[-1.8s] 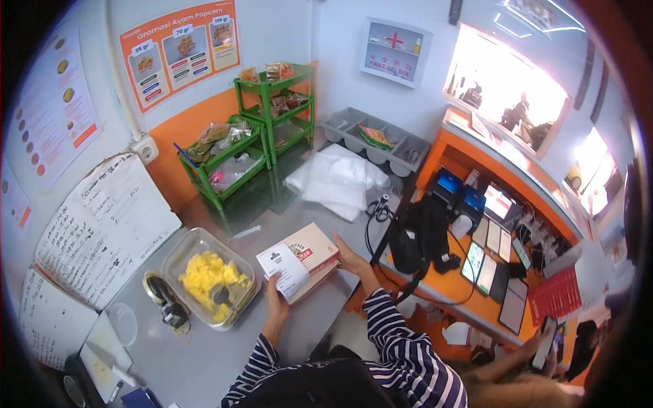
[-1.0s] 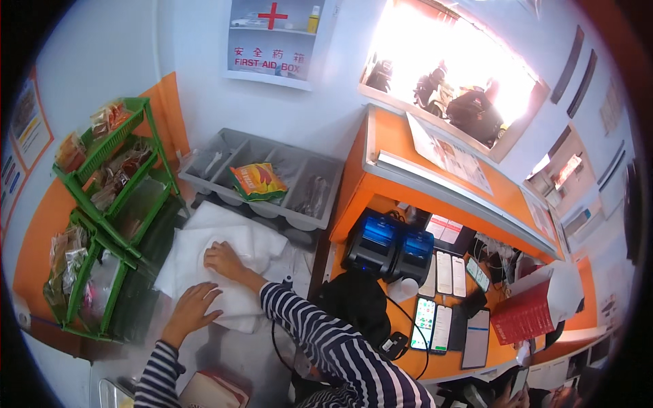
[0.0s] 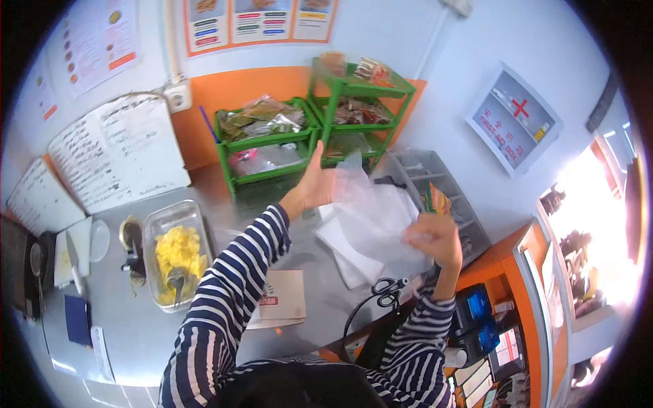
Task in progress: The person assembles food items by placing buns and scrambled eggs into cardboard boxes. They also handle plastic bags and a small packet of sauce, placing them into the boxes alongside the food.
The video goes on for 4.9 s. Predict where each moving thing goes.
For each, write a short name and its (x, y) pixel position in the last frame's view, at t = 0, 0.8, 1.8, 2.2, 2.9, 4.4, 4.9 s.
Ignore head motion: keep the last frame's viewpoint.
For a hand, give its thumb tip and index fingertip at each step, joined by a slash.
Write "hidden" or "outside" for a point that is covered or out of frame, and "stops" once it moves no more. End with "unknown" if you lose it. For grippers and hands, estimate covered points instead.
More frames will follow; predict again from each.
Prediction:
clear plastic bag: (372, 212) (336, 217) (318, 216) (320, 216) (269, 217) (215, 248) (225, 235)
small clear condiment packet: hidden hidden hidden hidden hidden (268, 158) (296, 151)
left hand: (318, 144)/(360, 175) (275, 199)/(300, 220) (292, 217)/(280, 207) (296, 228)/(283, 205) (220, 195)/(216, 200) (172, 286)/(178, 258) (175, 267)/(183, 240)
right hand: (407, 237)/(410, 233) (392, 259)/(392, 264) (299, 226)/(304, 222) (296, 228)/(297, 226) (329, 218)/(333, 212) (245, 165)/(244, 167) (276, 149)/(278, 153)

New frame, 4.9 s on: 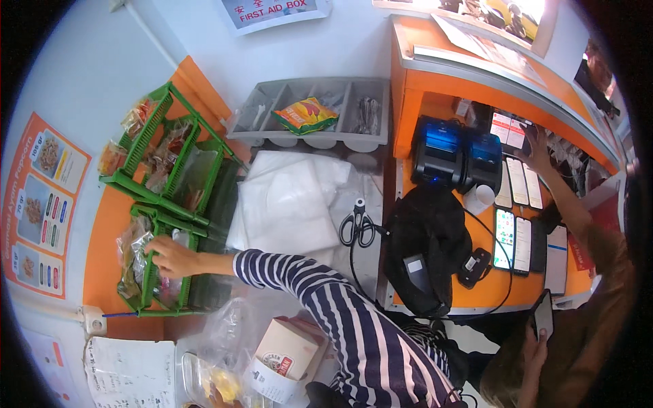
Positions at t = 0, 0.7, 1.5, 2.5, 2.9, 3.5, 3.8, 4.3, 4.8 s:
cardboard food box with receipt attached: (286, 358) (286, 358) (286, 358) (286, 358) (279, 369) (254, 311) (252, 335) stops
red and cream cardboard food box: (314, 354) (314, 354) (314, 354) (314, 354) (314, 354) (314, 354) (297, 357) (185, 390) (278, 383)
clear plastic bag: (225, 345) (216, 358) (220, 348) (171, 318) (191, 330) (193, 334) (195, 348) (225, 388) (253, 401)
small clear condiment packet: (168, 250) (198, 276) (159, 274) (179, 323) (210, 328) (208, 332) (209, 349) hidden hidden
left hand: (234, 402)/(212, 384) (242, 405)/(220, 389) (217, 391)/(194, 386) (196, 357)/(151, 354) (215, 358)/(176, 349) (210, 357)/(177, 353) (219, 369)/(184, 361) (233, 401)/(208, 383) (236, 395)/(200, 392)
right hand: (158, 270)/(163, 269) (165, 289)/(163, 286) (162, 270)/(163, 265) (184, 323)/(186, 319) (310, 366)/(258, 365) (271, 312)/(228, 288) (332, 362)/(274, 364) outside/(140, 337) (304, 368)/(247, 368)

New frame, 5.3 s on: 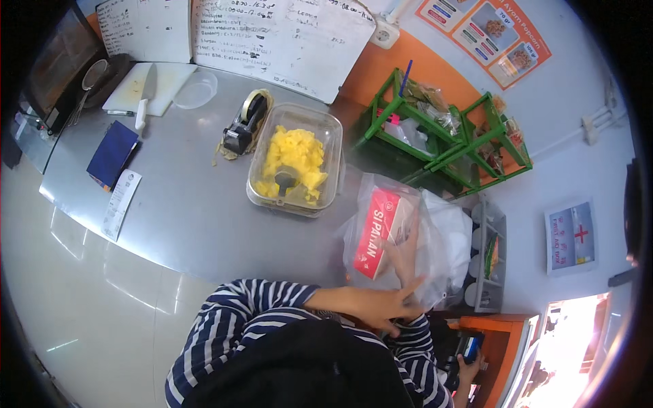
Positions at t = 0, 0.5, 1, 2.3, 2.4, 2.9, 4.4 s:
cardboard food box with receipt attached: (405, 222) (405, 222) (405, 222) (386, 265) (383, 263) (371, 251) (383, 230)
red and cream cardboard food box: (384, 231) (375, 247) (372, 246) (398, 275) (398, 275) (398, 275) (382, 269)
clear plastic bag: (393, 240) (391, 260) (354, 262) (372, 248) (372, 248) (362, 245) (390, 230)
left hand: (397, 326)/(423, 311) (354, 240)/(368, 242) (359, 299)/(364, 271) (373, 231)/(415, 220) (378, 232)/(417, 218) (370, 220)/(385, 205) (454, 265)/(446, 221)
right hand: (373, 249)/(402, 221) (463, 346)/(481, 335) (456, 355)/(463, 347) (374, 244)/(384, 223) (370, 243)/(380, 222) (387, 279)/(390, 278) (403, 233)/(393, 223)

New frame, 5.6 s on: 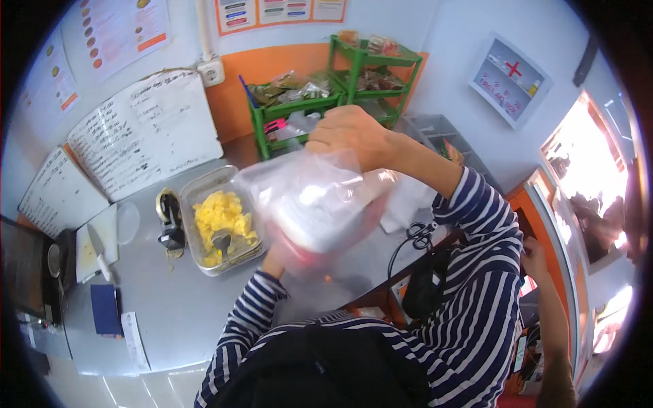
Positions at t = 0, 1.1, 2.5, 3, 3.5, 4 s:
cardboard food box with receipt attached: (324, 212) (320, 230) (344, 232) stops
red and cream cardboard food box: (316, 247) (312, 243) (349, 253) (348, 252) (341, 252) (338, 253)
clear plastic bag: (316, 204) (331, 240) (345, 223) stops
thin plastic tie: hidden (261, 196) (353, 218) (353, 221) (350, 226) (349, 227)
left hand: (300, 204)/(314, 203) (350, 240)/(353, 231) (347, 221)/(341, 219) (349, 217)/(344, 217) stops
right hand: (334, 166)/(325, 154) (260, 190)/(265, 186) (368, 222)/(368, 216) (359, 230)/(362, 226) (351, 235)/(355, 233) (348, 237)/(352, 237)

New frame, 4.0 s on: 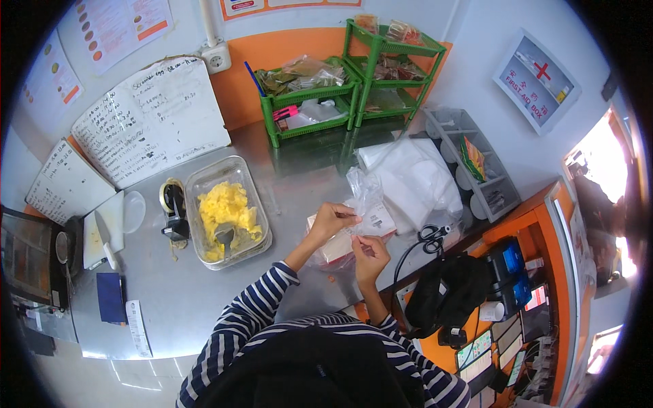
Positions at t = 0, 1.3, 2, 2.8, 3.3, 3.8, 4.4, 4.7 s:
cardboard food box with receipt attached: (352, 231) (352, 228) (352, 232) (352, 227) (344, 237) (395, 267) (472, 296) (492, 362)
red and cream cardboard food box: (342, 258) (341, 257) (345, 258) (340, 259) (324, 255) hidden hidden hidden
clear plastic bag: (355, 222) (355, 220) (349, 229) (342, 234) (353, 239) (415, 280) (480, 315) (498, 382)
left hand: (360, 220)/(357, 217) (359, 222)/(356, 217) (357, 219)/(356, 213) (342, 231)/(346, 225) (315, 253)/(292, 230) (370, 286)/(355, 247) (435, 303)/(434, 268) (367, 273)/(372, 260)
right hand: (355, 239)/(359, 238) (355, 239)/(360, 240) (366, 234)/(368, 233) (352, 244)/(359, 239) (359, 239)/(362, 232) (416, 297)/(421, 292) (507, 330)/(512, 326) (539, 360)/(539, 359)

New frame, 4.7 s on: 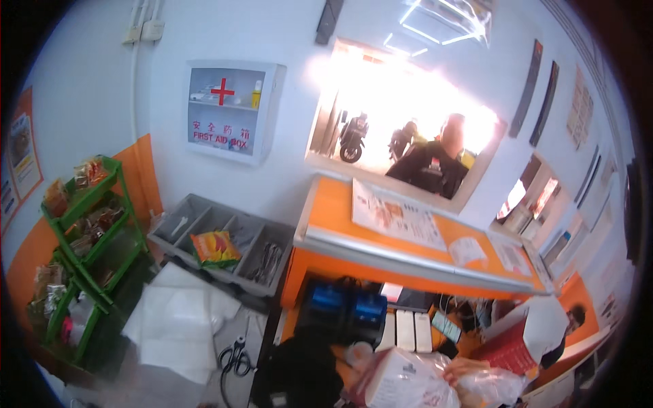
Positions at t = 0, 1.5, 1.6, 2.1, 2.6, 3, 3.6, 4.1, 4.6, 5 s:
cardboard food box with receipt attached: (406, 381) (439, 219) (435, 199) (398, 167) (386, 161) (380, 160) hidden hidden hidden hidden
red and cream cardboard food box: hidden (432, 246) (434, 223) (406, 185) (387, 179) (375, 179) hidden hidden hidden hidden
clear plastic bag: (434, 381) (450, 221) (444, 204) (407, 170) (388, 167) (377, 166) hidden hidden hidden hidden
long white order receipt: (466, 251) (466, 251) (466, 251) (466, 251) (466, 251) (466, 251) (390, 280) outside outside outside
left hand: outside (243, 308)/(237, 304) (242, 307)/(236, 302) (244, 310)/(237, 305) (246, 311)/(240, 306) (231, 302)/(222, 294) (288, 390)/(270, 361) outside outside outside
right hand: (444, 368)/(446, 362) (496, 191)/(496, 174) (482, 179)/(483, 167) (435, 142)/(440, 138) (426, 146)/(421, 145) (460, 224)/(463, 218) (398, 296)/(395, 275) outside/(181, 401) outside outside

